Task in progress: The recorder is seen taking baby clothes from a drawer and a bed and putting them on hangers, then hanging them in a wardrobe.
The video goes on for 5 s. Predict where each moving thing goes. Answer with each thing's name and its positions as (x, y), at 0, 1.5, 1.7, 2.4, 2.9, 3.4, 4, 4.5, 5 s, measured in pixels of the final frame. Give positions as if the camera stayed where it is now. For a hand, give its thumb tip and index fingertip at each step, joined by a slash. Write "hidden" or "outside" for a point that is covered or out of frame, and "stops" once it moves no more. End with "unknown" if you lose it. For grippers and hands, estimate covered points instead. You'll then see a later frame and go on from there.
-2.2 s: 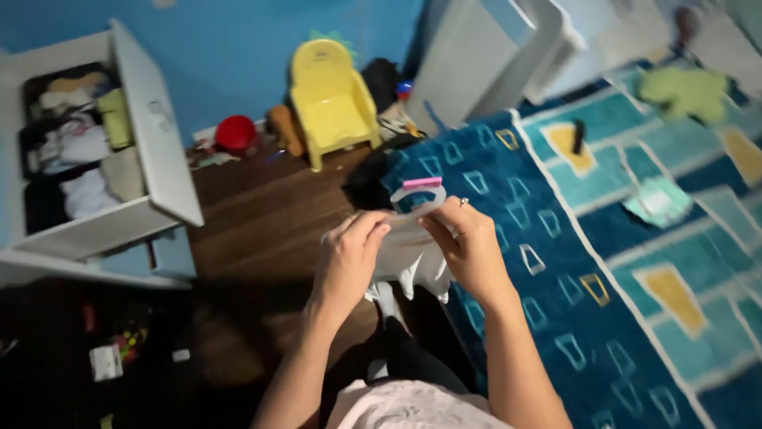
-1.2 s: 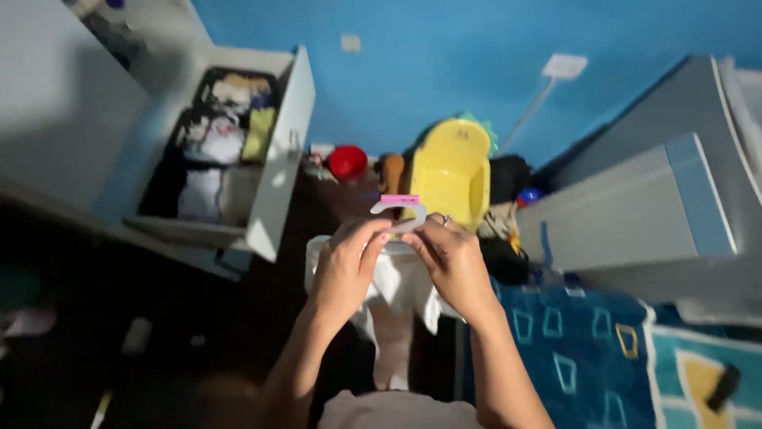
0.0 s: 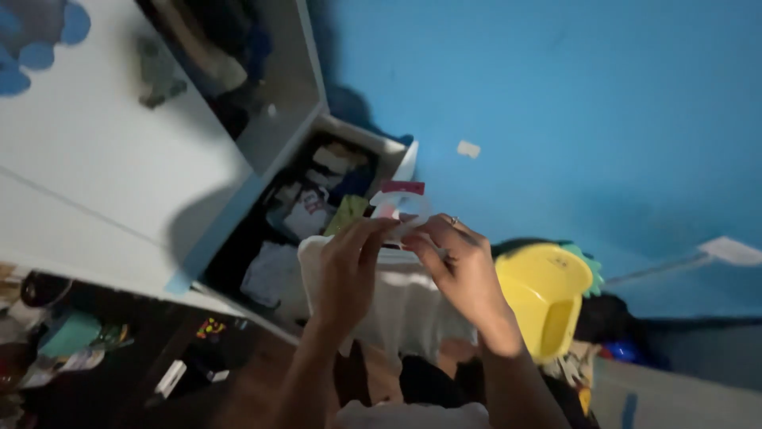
white baby garment on pink-tagged hanger: (399, 286) (368, 67) (356, 32) outside outside outside outside outside outside
left hand: (381, 233)/(388, 220) outside outside outside outside outside (243, 2)/outside (273, 43)/(256, 28) (283, 84)/(269, 74)
right hand: (414, 243)/(412, 233) (394, 46)/(396, 30) (376, 3)/outside outside outside outside outside (278, 63)/(283, 77) (294, 102)/(279, 89)

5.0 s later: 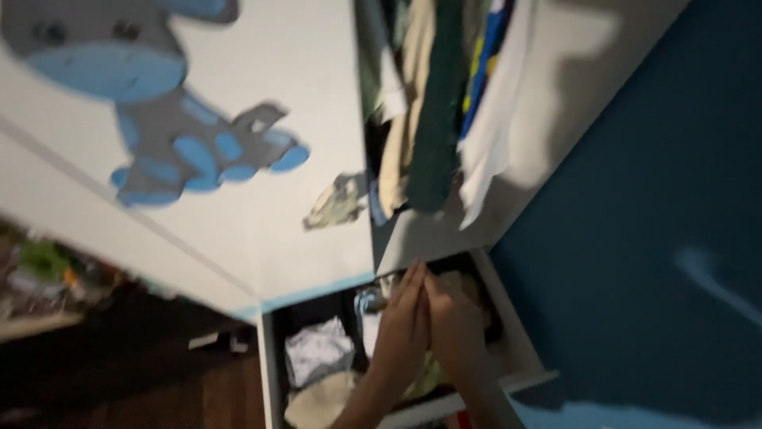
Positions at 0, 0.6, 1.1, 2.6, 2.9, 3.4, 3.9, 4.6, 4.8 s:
left hand: (421, 297)/(420, 268) (306, 359)/(283, 330) outside outside outside outside outside unknown
right hand: (425, 302)/(424, 272) (313, 346)/(297, 330) outside outside outside outside outside unknown

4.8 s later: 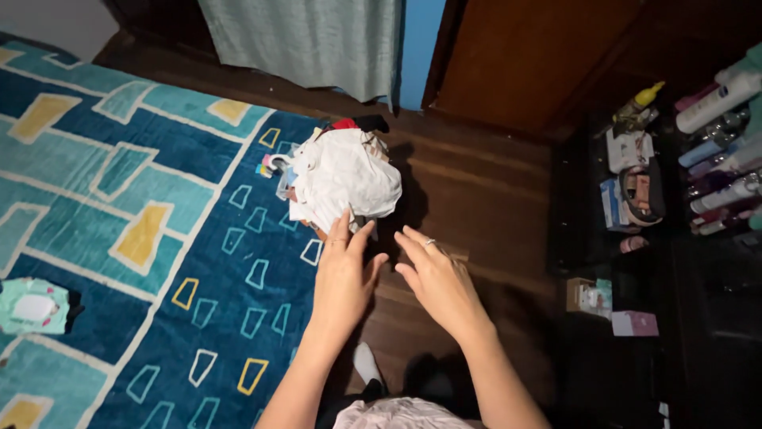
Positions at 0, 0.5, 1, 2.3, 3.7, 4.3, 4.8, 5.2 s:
white collared baby shirt on white hanger: (345, 176) (345, 176) (345, 176) (337, 184) (319, 83) (331, 84) (318, 76) (332, 79)
left hand: (387, 259)/(371, 221) (365, 211)/(347, 182) (363, 153)/(342, 135) (299, 170)/(292, 178) (305, 13)/(295, 20) outside/(287, 6) outside/(293, 7) outside
right hand: (399, 267)/(401, 233) (378, 207)/(376, 181) (378, 129)/(368, 111) (308, 118)/(299, 116) (324, 3)/outside outside outside (315, 2)/(300, 1)

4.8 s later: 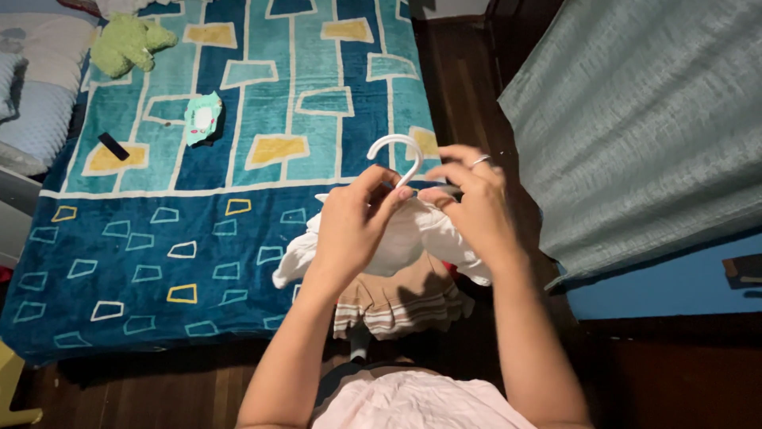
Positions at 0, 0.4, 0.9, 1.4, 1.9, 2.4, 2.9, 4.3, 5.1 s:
white collared baby shirt on white hanger: (396, 236) (394, 257) (390, 240) (399, 254) (399, 273) (361, 354) outside outside outside
left hand: (410, 191)/(396, 189) (406, 184)/(394, 171) (376, 213)/(362, 189) (393, 215)/(379, 209) (377, 233)/(362, 240) (327, 326)/(289, 294) (184, 403)/(162, 403) outside outside
right hand: (427, 184)/(433, 170) (417, 210)/(413, 191) (426, 212)/(425, 204) (454, 206)/(452, 179) (447, 205)/(450, 194) (383, 293)/(364, 274) (233, 370)/(228, 338) outside outside

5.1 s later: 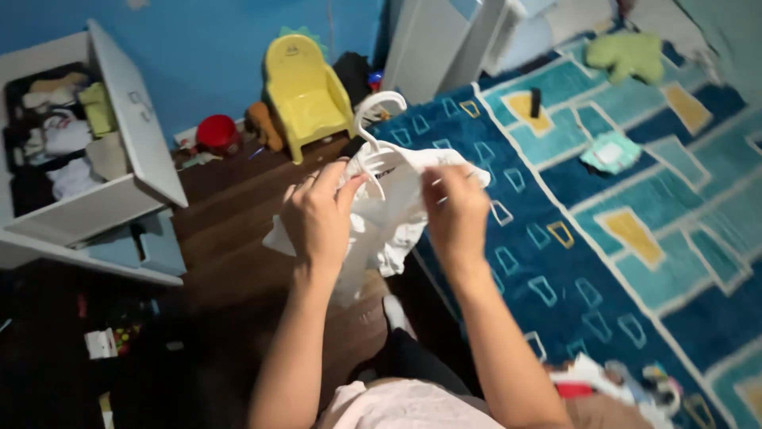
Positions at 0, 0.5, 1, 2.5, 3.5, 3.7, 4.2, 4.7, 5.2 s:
white collared baby shirt on white hanger: (381, 214) (363, 81) (302, 60) outside outside outside outside outside outside
left hand: (364, 181)/(350, 169) (338, 60)/(319, 52) (265, 15)/(239, 2) (90, 0)/(82, 3) outside outside outside outside outside
right hand: (426, 187)/(424, 177) (362, 134)/(377, 68) (374, 24)/(379, 8) outside outside outside outside outside outside

